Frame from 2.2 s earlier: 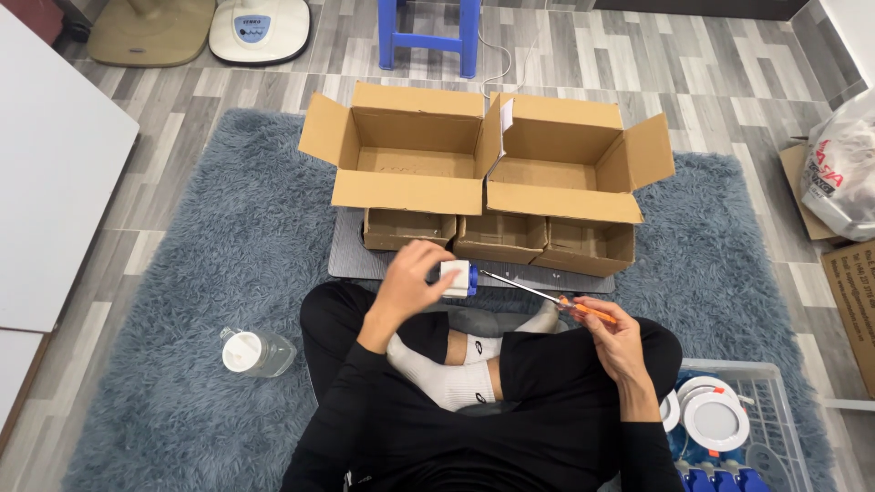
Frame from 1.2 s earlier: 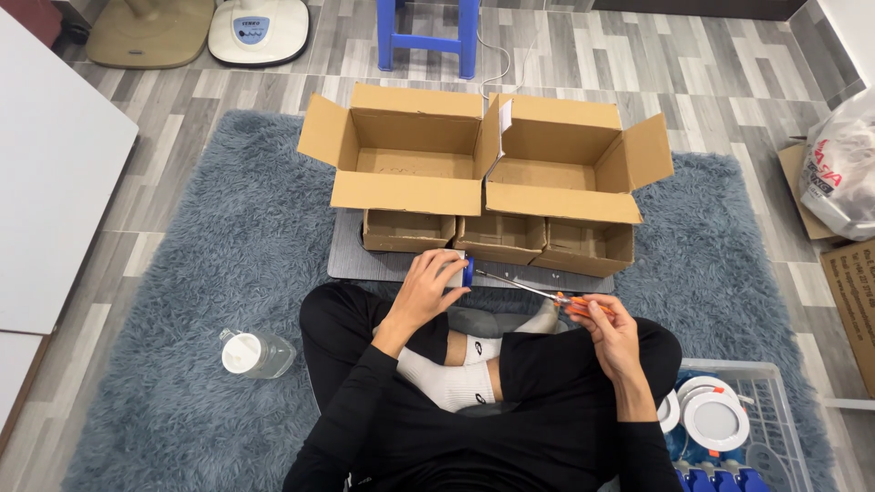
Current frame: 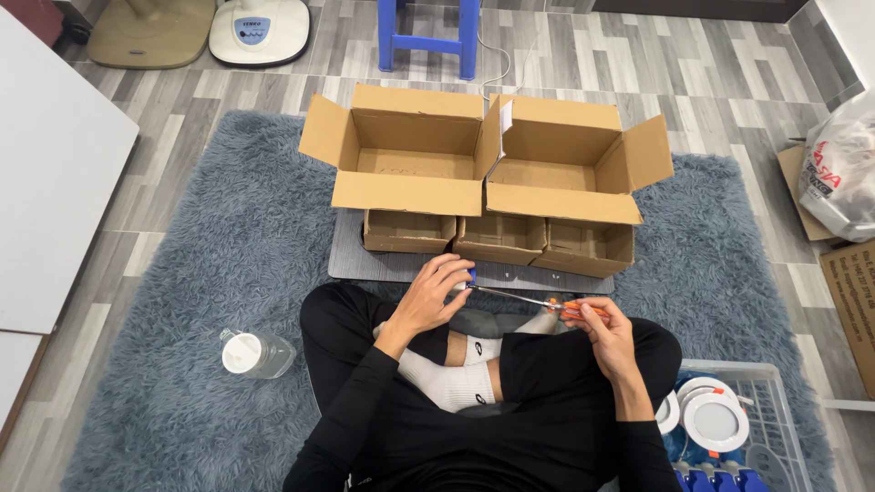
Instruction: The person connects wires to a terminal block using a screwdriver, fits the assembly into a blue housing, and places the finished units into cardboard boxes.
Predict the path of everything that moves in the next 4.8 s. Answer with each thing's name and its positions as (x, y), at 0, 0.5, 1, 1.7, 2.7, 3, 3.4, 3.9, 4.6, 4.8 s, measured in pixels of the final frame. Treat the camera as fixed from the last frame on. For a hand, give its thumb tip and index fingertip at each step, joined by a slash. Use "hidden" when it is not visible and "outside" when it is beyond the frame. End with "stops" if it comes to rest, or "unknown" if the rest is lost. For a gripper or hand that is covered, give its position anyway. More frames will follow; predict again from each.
right hand: (586, 307)/(579, 300) (586, 308)/(578, 301) (570, 311)/(568, 301) (571, 313)/(569, 303) (569, 310)/(562, 306) (566, 315)/(563, 306) (564, 315)/(564, 304) (565, 313)/(562, 303) (562, 315)/(560, 304) (570, 308)/(559, 308)

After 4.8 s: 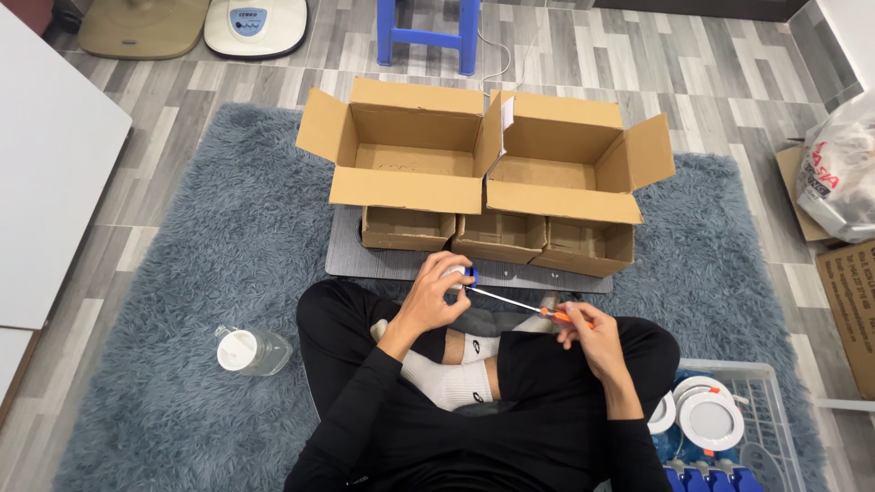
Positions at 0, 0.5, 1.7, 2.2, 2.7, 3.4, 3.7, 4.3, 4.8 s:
left hand: (463, 291)/(470, 283) (463, 291)/(471, 283) (464, 292)/(472, 284) (463, 292)/(472, 283) (470, 288)/(470, 280) (442, 254)/(445, 253) (445, 261)/(440, 255) (463, 292)/(469, 267) (469, 291)/(468, 283)
right hand: (571, 305)/(559, 304) (571, 303)/(557, 307) (566, 310)/(564, 301) (563, 312)/(564, 298) (576, 311)/(571, 306) (580, 315)/(575, 306) (577, 319)/(575, 308) (589, 306)/(580, 297) (584, 308)/(574, 301)

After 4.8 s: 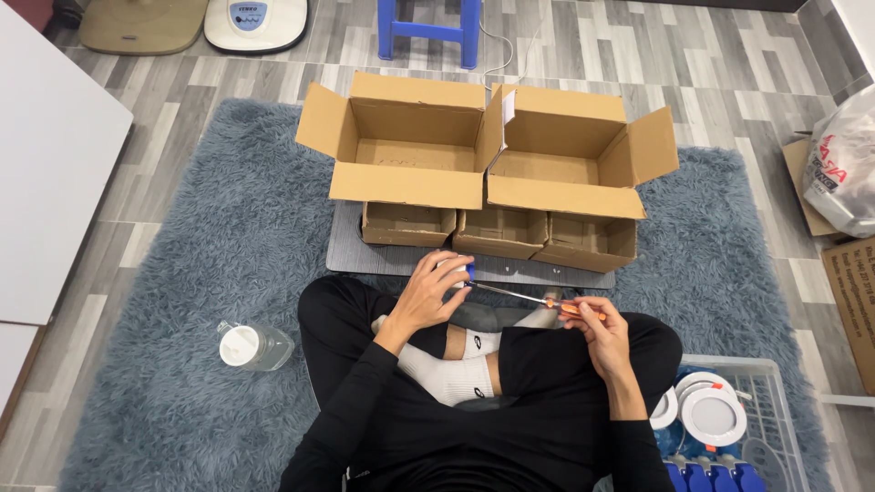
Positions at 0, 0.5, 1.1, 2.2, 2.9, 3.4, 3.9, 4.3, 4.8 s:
right hand: (585, 304)/(576, 297) (585, 306)/(575, 298) (577, 299)/(563, 301) (567, 309)/(566, 295) (564, 308)/(564, 297) (569, 303)/(566, 295) (573, 300)/(566, 297) (572, 306)/(569, 299) (578, 308)/(577, 300)

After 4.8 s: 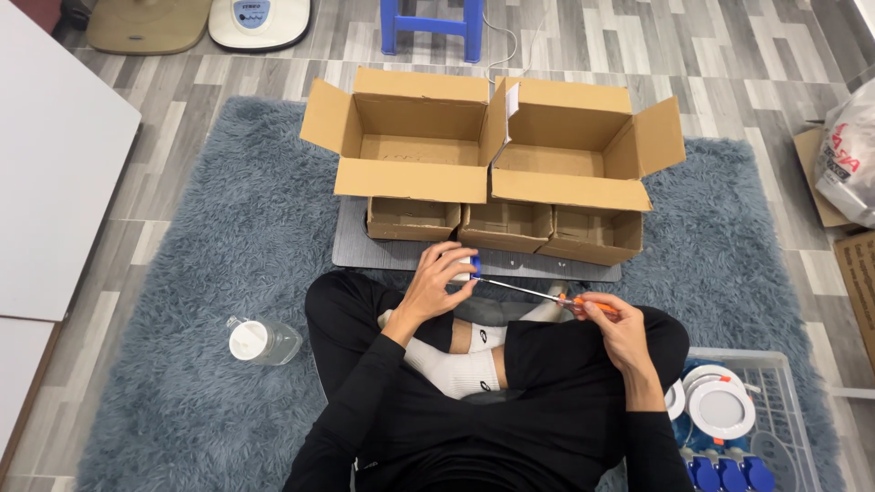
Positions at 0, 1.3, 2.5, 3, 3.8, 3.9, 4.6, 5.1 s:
orange-handled screwdriver: (551, 297) (519, 311) (480, 323) (479, 323) (493, 304) stops
blue socket cover with black terminal block: (476, 267) (476, 265) (468, 263) (464, 259) (473, 295) (476, 299) (488, 317) (449, 289)
black rubber gasket: hidden hidden hidden hidden hidden hidden (503, 310) (612, 274)
left hand: (474, 281)/(475, 271) (448, 251)/(448, 244) (467, 285)/(480, 259) (468, 279)/(478, 256) (482, 317)/(482, 292) (486, 323)/(484, 298) (497, 343)/(492, 316) (470, 308)/(449, 286)
right hand: (583, 303)/(582, 296) (542, 321)/(540, 309) (478, 363)/(476, 342) (476, 362)/(476, 342) (491, 331)/(489, 318) (503, 314)/(500, 300) (508, 306)/(504, 304) (603, 258)/(597, 258)

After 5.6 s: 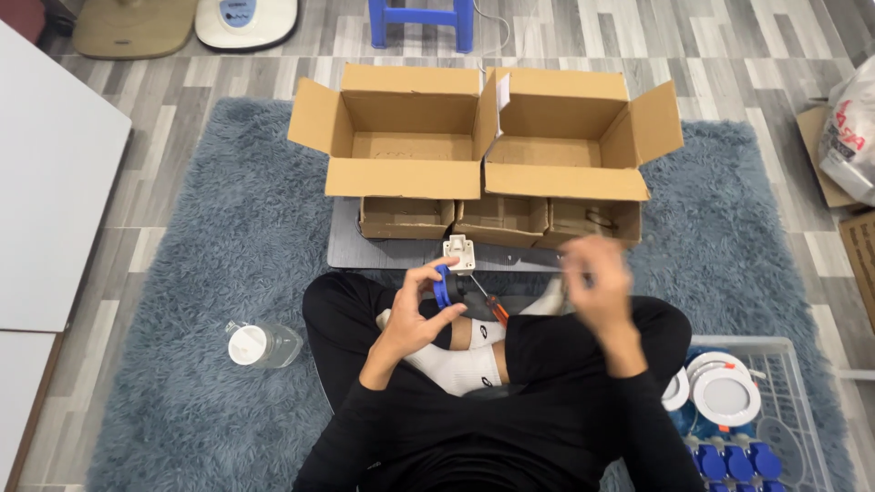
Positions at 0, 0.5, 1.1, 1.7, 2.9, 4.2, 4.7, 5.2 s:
orange-handled screwdriver: (489, 299) (486, 297) (485, 297) (513, 334) (500, 344) (486, 351) stops
blue socket cover with black terminal block: (442, 287) (441, 284) (441, 284) (399, 283) (423, 307) (419, 310) (416, 311) (410, 305)
left hand: (466, 306)/(441, 282) (453, 303)/(433, 278) (439, 295)/(438, 268) (391, 283)/(402, 264) (437, 303)/(435, 297) (434, 297)/(433, 303) (432, 296)/(431, 303) (429, 295)/(426, 297)
right hand: (567, 259)/(561, 255) (482, 336)/(490, 306) (488, 316)/(495, 304) (537, 356)/(527, 349) (519, 363)/(517, 346) (503, 371)/(501, 364) (501, 371)/(499, 375) (500, 368)/(492, 364)

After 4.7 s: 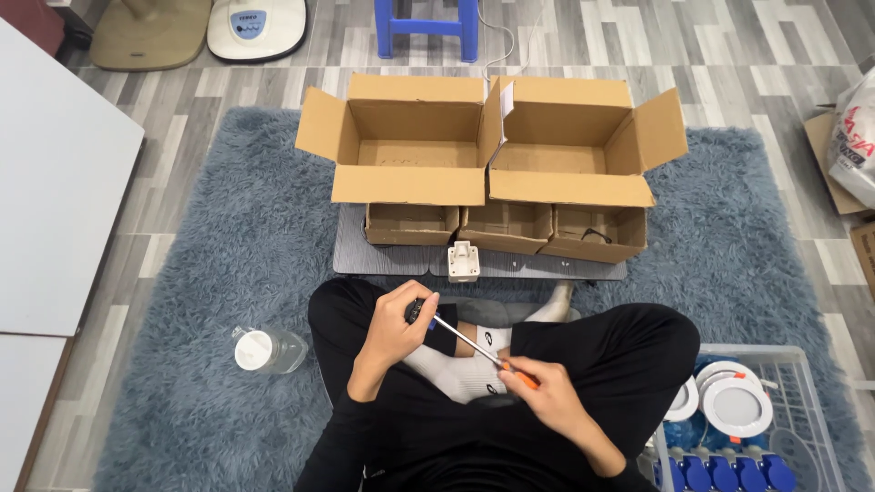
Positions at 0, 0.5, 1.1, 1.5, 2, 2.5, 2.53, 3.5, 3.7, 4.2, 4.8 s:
right hand: (504, 374)/(502, 377) (503, 371)/(495, 367) (503, 373)/(501, 353) (504, 369)/(492, 376) (502, 369)/(487, 375) (500, 369)/(489, 374) (498, 371)/(490, 370) (513, 366)/(501, 365) (504, 368)/(504, 350) (506, 368)/(499, 359) (502, 371)/(494, 364)

